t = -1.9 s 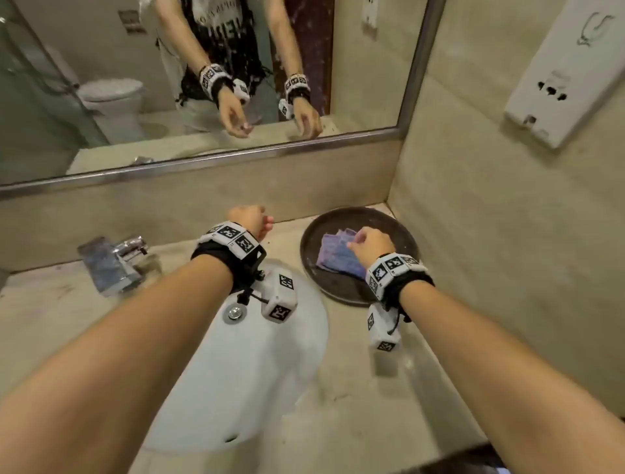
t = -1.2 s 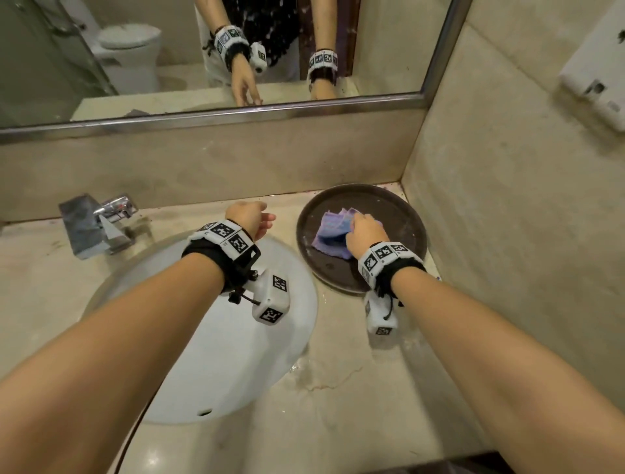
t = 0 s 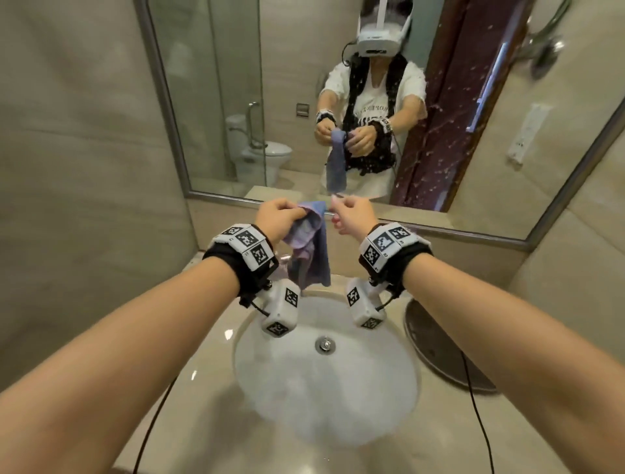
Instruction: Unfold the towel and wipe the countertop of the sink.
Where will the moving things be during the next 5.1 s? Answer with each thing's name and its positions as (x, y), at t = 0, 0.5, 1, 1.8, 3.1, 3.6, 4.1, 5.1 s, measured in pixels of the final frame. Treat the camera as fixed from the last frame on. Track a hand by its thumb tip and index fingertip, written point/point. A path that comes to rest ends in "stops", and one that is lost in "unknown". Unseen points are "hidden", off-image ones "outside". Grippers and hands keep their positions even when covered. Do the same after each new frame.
blue-purple towel: (310, 242) (216, 259) (179, 301) (151, 372) (204, 320) (216, 298) (217, 292) (218, 279)
left hand: (304, 213)/(300, 214) (198, 221)/(191, 227) (158, 263)/(147, 265) (98, 335)/(100, 330) (197, 295)/(192, 278) (209, 273)/(199, 256) (227, 277)/(238, 265) (245, 288)/(261, 276)
right hand: (325, 199)/(327, 213) (234, 218)/(230, 218) (196, 261)/(204, 263) (171, 317)/(171, 316) (216, 276)/(225, 270) (225, 263)/(225, 265) (230, 265)/(229, 269) (256, 247)/(253, 251)

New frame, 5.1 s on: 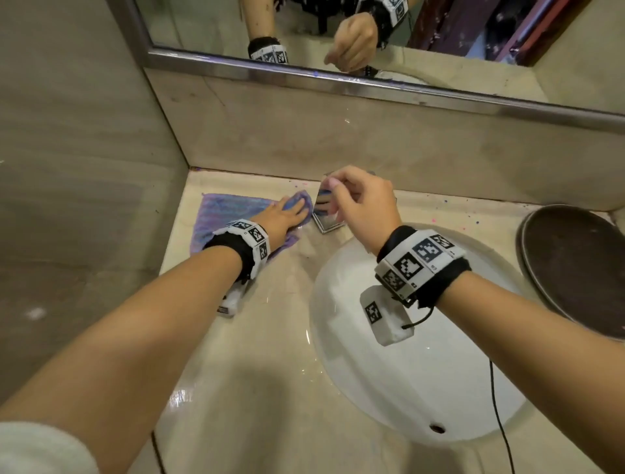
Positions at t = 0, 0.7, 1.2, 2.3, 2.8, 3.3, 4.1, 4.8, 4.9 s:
blue-purple towel: (244, 220) (257, 240) (267, 259) (212, 368) (237, 444) (267, 433) (278, 325) (311, 244) (316, 248)
left hand: (290, 229)/(307, 205) (306, 266)/(318, 235) (297, 272)/(279, 237) (193, 395)/(188, 356) outside/(214, 429) outside/(225, 422) (271, 334)/(248, 296) (301, 250)/(306, 214) (304, 254)/(310, 222)
right hand: (332, 180)/(324, 187) (332, 215)/(324, 225) (317, 283)/(310, 269) (240, 380)/(239, 340) (260, 459)/(268, 400) (290, 473)/(282, 400) (306, 367)/(295, 324) (329, 274)/(327, 261) (336, 278)/(335, 266)

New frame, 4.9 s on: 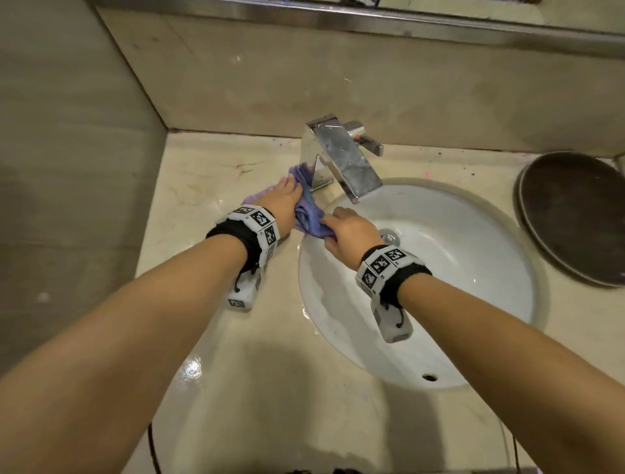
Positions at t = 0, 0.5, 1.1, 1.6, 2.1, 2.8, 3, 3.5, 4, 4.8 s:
blue-purple towel: (305, 207) (325, 226) (251, 218) (325, 201) (289, 193) (272, 176) (273, 179) (281, 174) (278, 188) (275, 207)
left hand: (293, 214)/(298, 181) (303, 218)/(317, 212) (225, 222)/(221, 207) (309, 206)/(311, 188) (248, 174)/(252, 169) (262, 173)/(255, 144) (248, 155)/(242, 140) (273, 154)/(282, 140) (271, 172)/(285, 170) (274, 203)/(288, 193)
right hand: (327, 237)/(326, 225) (353, 238)/(348, 225) (286, 224)/(282, 214) (366, 197)/(370, 191) (319, 205)/(317, 200) (278, 187)/(266, 168) (282, 164)/(265, 151) (351, 123)/(338, 115) (364, 124)/(350, 119) (345, 148)/(329, 144)

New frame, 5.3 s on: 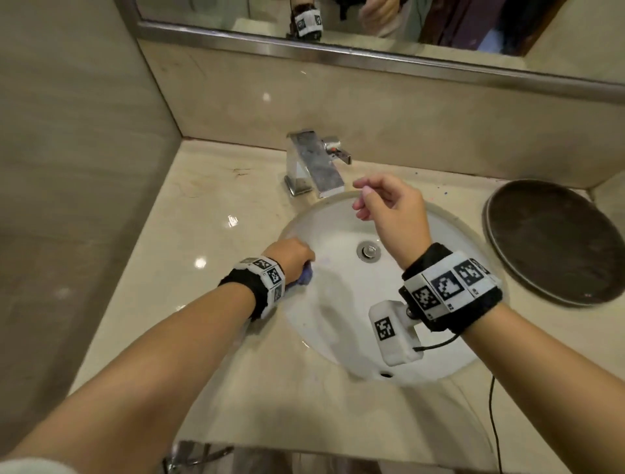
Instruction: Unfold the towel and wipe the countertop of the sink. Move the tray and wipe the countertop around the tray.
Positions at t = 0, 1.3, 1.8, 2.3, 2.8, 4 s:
blue-purple towel: (304, 274) (593, 357) (597, 323) (601, 320) (600, 280) (566, 359)
round dark brown tray: (557, 241) (557, 241) (540, 236) (537, 236) (498, 233) (546, 245)
left hand: (300, 264)/(309, 266) (543, 299)/(539, 303) (514, 260)/(490, 270) (493, 254)/(496, 258) (450, 239)/(448, 234) (521, 278)/(503, 283)
right hand: (368, 189)/(355, 184) (588, 363)/(608, 349) (592, 345)/(606, 309) outside/(618, 310) (602, 301)/(618, 270) (569, 374)/(567, 341)

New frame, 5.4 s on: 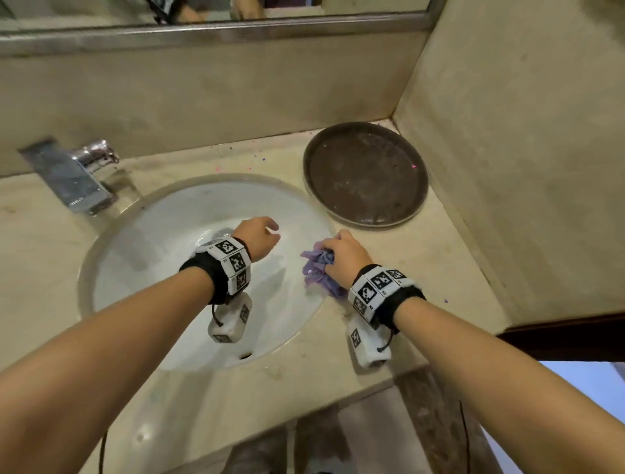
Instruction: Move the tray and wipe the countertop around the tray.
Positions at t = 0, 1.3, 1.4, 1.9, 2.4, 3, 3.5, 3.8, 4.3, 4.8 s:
blue-purple towel: (320, 269) (295, 276) (275, 268) (277, 171) (277, 143) (218, 173) (243, 146) (180, 168) (220, 147) (165, 168)
left hand: (277, 235)/(277, 231) (251, 225)/(259, 225) (228, 226)/(237, 224) (184, 207)/(193, 202) (180, 191)/(191, 186) (160, 198)/(167, 194) (143, 196)/(153, 192) (126, 209)/(136, 204) (124, 207)/(133, 203) (112, 213)/(124, 214)
right hand: (325, 262)/(319, 250) (301, 269)/(298, 252) (280, 261)/(278, 246) (285, 167)/(288, 151) (278, 144)/(284, 131) (222, 178)/(210, 175) (243, 152)/(253, 135) (196, 169)/(175, 160) (218, 156)/(215, 144) (175, 163)/(154, 159)

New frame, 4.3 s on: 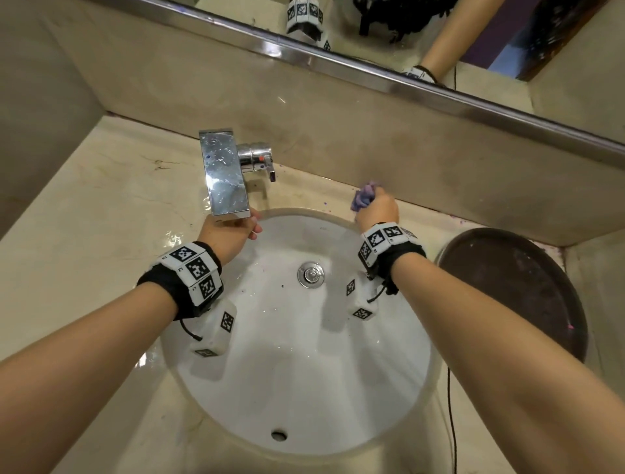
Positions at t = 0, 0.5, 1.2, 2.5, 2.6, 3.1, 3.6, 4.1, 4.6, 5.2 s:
blue-purple towel: (364, 196) (305, 196) (271, 181) (265, 230) (266, 236) (318, 231) (279, 204) (278, 182) (312, 210) (284, 172)
left hand: (249, 216)/(259, 216) (237, 217)/(246, 224) (199, 219)/(209, 220) (227, 231)/(235, 228) (245, 234)/(243, 224) (313, 234)/(306, 228) (263, 192)/(267, 187) (283, 184)/(261, 175) (317, 224)/(326, 197) (263, 173)/(286, 153)
right hand: (358, 206)/(360, 190) (317, 197)/(300, 183) (285, 180)/(270, 168) (282, 225)/(261, 212) (273, 226)/(257, 209) (334, 206)/(330, 199) (325, 202)/(324, 196) (348, 217)/(341, 214) (366, 219)/(358, 216) (368, 226)/(361, 225)

